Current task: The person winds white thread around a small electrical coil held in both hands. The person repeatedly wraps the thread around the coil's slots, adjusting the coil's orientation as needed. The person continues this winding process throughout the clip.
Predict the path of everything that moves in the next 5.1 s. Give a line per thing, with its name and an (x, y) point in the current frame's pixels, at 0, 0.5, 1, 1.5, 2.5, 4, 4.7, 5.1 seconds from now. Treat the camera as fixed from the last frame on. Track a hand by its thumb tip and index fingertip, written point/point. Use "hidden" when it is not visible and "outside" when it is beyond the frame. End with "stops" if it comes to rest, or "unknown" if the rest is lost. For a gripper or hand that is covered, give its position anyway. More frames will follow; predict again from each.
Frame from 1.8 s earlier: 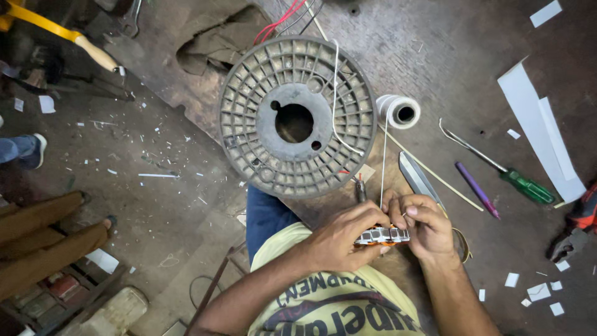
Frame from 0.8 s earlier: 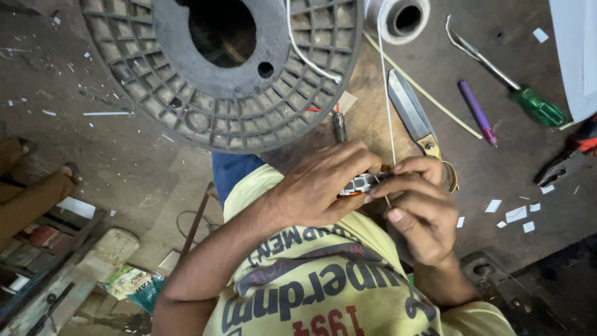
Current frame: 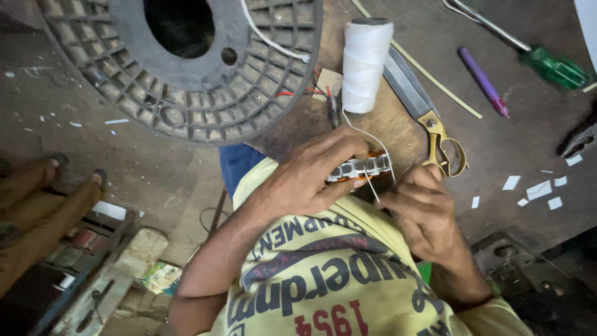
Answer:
copper-wound stator coil on shaft: (361, 168) (363, 169) (369, 170) (363, 172) (353, 167) (367, 164) (390, 162) (384, 170)
strand of white thread: (388, 163) (387, 158) (382, 156) (380, 156) (383, 163) (367, 147) (379, 148) (410, 125)
left hand: (360, 184)/(365, 154) (361, 186)/(368, 164) (355, 184)/(368, 185) (353, 178)/(357, 187) (347, 174)/(352, 182) (376, 180)/(356, 156) (399, 175)/(379, 152) (388, 186)/(388, 159)
right hand: (390, 208)/(381, 195) (404, 176)/(392, 175) (400, 184)/(388, 178) (399, 194)/(384, 185) (404, 173)/(397, 187) (366, 110)/(362, 121) (373, 107)/(371, 114) (428, 128)/(413, 138)

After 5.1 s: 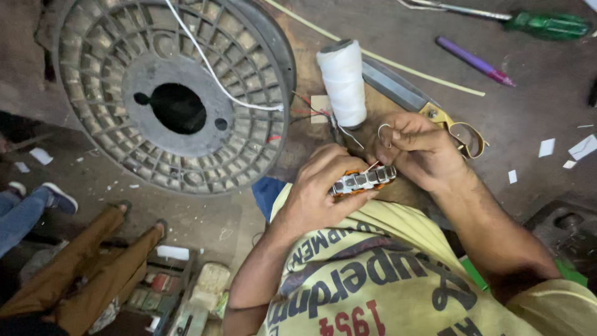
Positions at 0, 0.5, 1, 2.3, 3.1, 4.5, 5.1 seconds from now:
copper-wound stator coil on shaft: (364, 180) (355, 183) (350, 185) (356, 187) (353, 188) (372, 181) (369, 177)
strand of white thread: (381, 133) (379, 140) (385, 147) (400, 173) (377, 208) (401, 166) (401, 158)
left hand: (372, 194)/(363, 170) (364, 196)/(352, 174) (361, 191)/(354, 175) (359, 202)/(368, 179) (360, 196)/(361, 176) (365, 200)/(373, 195) (366, 194)/(373, 190)
right hand: (397, 132)/(388, 143) (394, 145)/(387, 161) (398, 149)/(391, 167) (410, 181)/(397, 185) (376, 218)/(368, 217) (420, 165)/(408, 183) (421, 162)/(408, 178)

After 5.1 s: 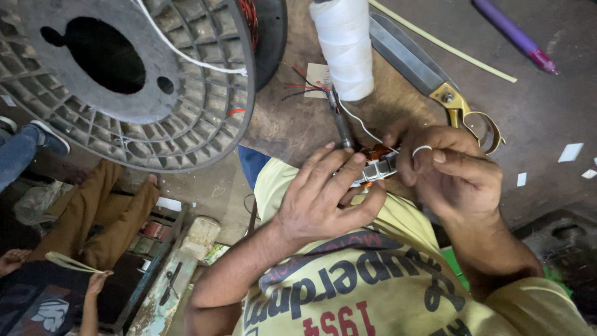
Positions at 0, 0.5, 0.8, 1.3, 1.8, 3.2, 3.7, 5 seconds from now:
copper-wound stator coil on shaft: (376, 168) (377, 171) (378, 172) (376, 170) (373, 171) (385, 166) (386, 174) (357, 179)
strand of white thread: (420, 148) (422, 152) (429, 168) (374, 198) (390, 194) (376, 127) (357, 130) (366, 128)
left hand: (369, 187)/(378, 185) (366, 185)/(378, 193) (367, 186)/(376, 192) (354, 192)/(364, 181) (358, 198)/(373, 187) (367, 187)/(384, 188) (368, 186)/(382, 197) (365, 194)/(349, 169)
right hand: (445, 158)/(423, 175) (449, 162)/(428, 184) (454, 179)/(428, 198) (395, 236)/(381, 233) (428, 217)/(404, 217) (393, 134)/(376, 144) (366, 136)/(366, 148) (387, 119)/(382, 143)

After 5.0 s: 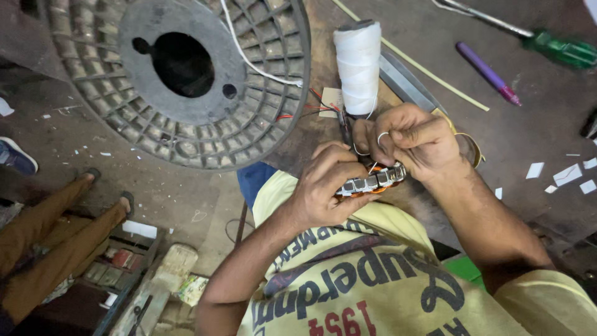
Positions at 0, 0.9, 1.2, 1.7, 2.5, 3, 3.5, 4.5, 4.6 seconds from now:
copper-wound stator coil on shaft: (371, 182) (369, 178) (368, 183) (355, 186) (362, 187) (371, 183) (376, 179) (383, 179) (382, 179)
strand of white thread: (381, 137) (401, 154) (397, 156) (395, 185) (384, 211) (414, 192) (418, 171) (421, 189) (422, 186)
left hand: (376, 197)/(364, 173) (372, 194)/(365, 166) (365, 200)/(369, 172) (360, 195)/(370, 170) (357, 198)/(369, 174) (365, 194)/(368, 176) (376, 192)/(384, 197) (376, 190)/(389, 193) (374, 189)/(389, 194)
right hand: (400, 129)/(392, 151) (420, 156)/(403, 170) (416, 160)/(402, 171) (407, 193)/(395, 199) (387, 226)/(379, 216) (432, 202)/(415, 207) (435, 178)/(412, 189) (441, 193)/(424, 200) (441, 191)/(423, 200)

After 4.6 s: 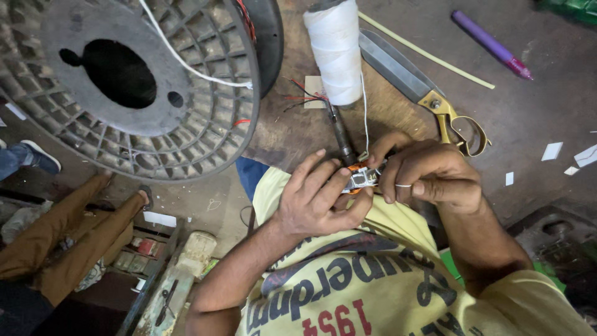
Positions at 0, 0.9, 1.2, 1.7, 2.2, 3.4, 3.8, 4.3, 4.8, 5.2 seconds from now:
copper-wound stator coil on shaft: (361, 178) (359, 171) (364, 176) (370, 170) (347, 185) (347, 182) (345, 180) (350, 188) (343, 184) (343, 179)
strand of white thread: (402, 186) (397, 179) (364, 145) (346, 131) (347, 146) (336, 118) (350, 119) (384, 154) (377, 199) (372, 205)
left hand: (357, 187)/(369, 194) (360, 188)/(366, 183) (356, 186)/(367, 187) (357, 189)/(368, 189) (351, 201)/(330, 181) (349, 197)/(333, 175) (350, 196)/(338, 172) (351, 197)/(345, 172) (352, 191)/(349, 163) (347, 185)/(340, 164)
right hand: (421, 193)/(406, 200) (412, 183)/(397, 193) (378, 151)/(369, 163) (354, 135)/(351, 150) (368, 138)/(345, 145) (347, 113)/(347, 134) (367, 115)/(371, 138) (400, 163)/(388, 162) (377, 213)/(371, 203) (372, 220)/(366, 204)

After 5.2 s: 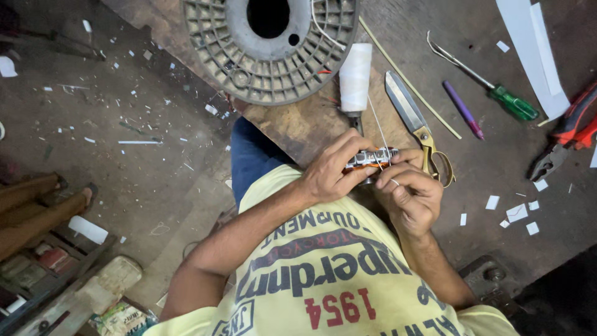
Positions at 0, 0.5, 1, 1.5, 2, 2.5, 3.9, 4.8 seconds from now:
copper-wound stator coil on shaft: (371, 159) (378, 159) (375, 163) (382, 160) (383, 160) (383, 158) (387, 157) (385, 166)
strand of white thread: (393, 181) (408, 171) (411, 153) (413, 155) (416, 167) (411, 148) (384, 132) (379, 137)
left hand: (370, 168)/(371, 147) (366, 173)/(371, 154) (362, 180)/(377, 173) (372, 177)/(382, 174) (370, 172)/(379, 175) (372, 171)/(378, 175) (369, 165)/(380, 168) (366, 179)/(376, 181)
right hand: (393, 189)/(383, 186) (417, 178)/(402, 181) (425, 156)/(409, 167) (429, 156)/(411, 170) (428, 167)/(420, 180) (428, 148)/(408, 167) (389, 134)/(385, 143) (389, 136)/(376, 153)

